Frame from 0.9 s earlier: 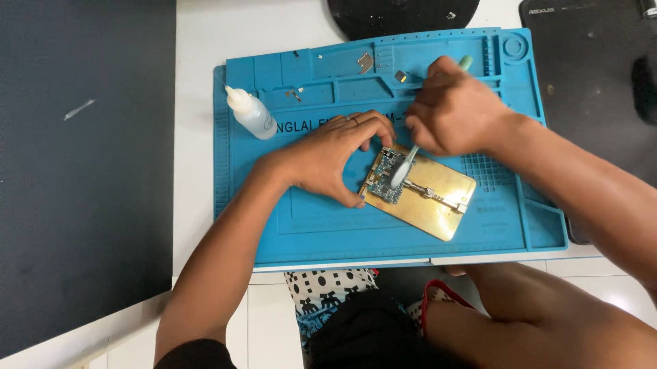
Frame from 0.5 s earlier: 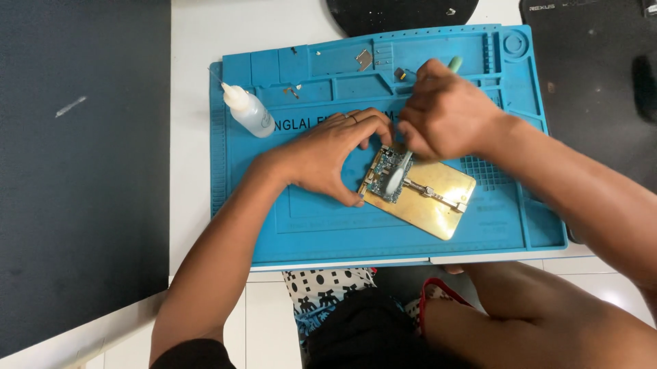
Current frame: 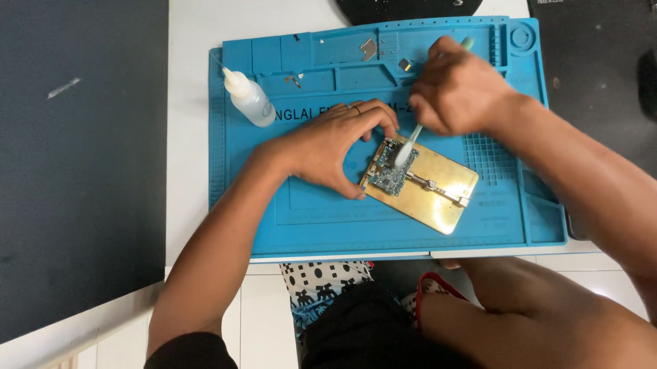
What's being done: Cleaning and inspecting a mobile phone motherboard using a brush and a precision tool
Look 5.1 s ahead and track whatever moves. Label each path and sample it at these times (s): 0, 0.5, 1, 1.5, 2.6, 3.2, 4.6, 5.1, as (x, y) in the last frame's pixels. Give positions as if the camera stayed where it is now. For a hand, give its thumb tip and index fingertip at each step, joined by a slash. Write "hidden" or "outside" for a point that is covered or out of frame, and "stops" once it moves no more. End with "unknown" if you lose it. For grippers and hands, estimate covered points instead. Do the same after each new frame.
green and white toothbrush: (433, 104) (421, 124) (439, 94) (424, 109) (440, 87) (417, 126) (421, 124) (431, 107)
left hand: (362, 199)/(392, 146) (362, 199)/(389, 145) (361, 198)/(391, 146) (361, 199)/(390, 145) (362, 200)/(399, 87) (360, 199)/(397, 89) (362, 199)/(400, 93) (361, 198)/(402, 97)
right hand: (409, 104)/(432, 113) (401, 114)/(427, 120) (412, 93)/(434, 99) (399, 105)/(417, 110) (410, 87)/(434, 93) (396, 117)/(419, 122) (399, 116)/(420, 121) (408, 102)/(431, 108)

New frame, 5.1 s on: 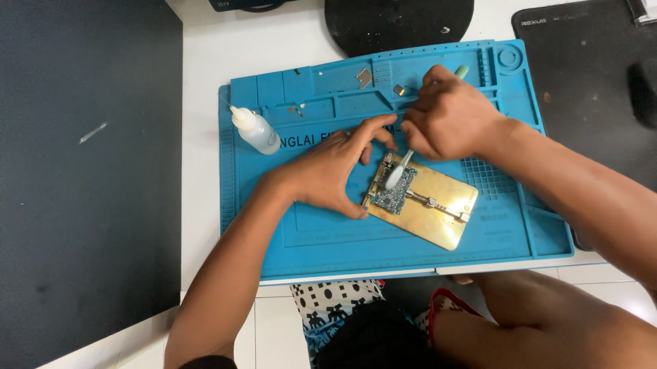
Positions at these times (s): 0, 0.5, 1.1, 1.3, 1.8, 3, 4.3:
green and white toothbrush: (426, 127) (435, 113) (433, 114) (414, 146) (417, 142) (412, 147) (426, 121)
right hand: (403, 123)/(426, 127) (410, 113)/(430, 113) (410, 112)/(433, 116) (391, 143)/(409, 141) (397, 136)/(417, 138) (390, 142)/(407, 142) (403, 121)/(425, 123)

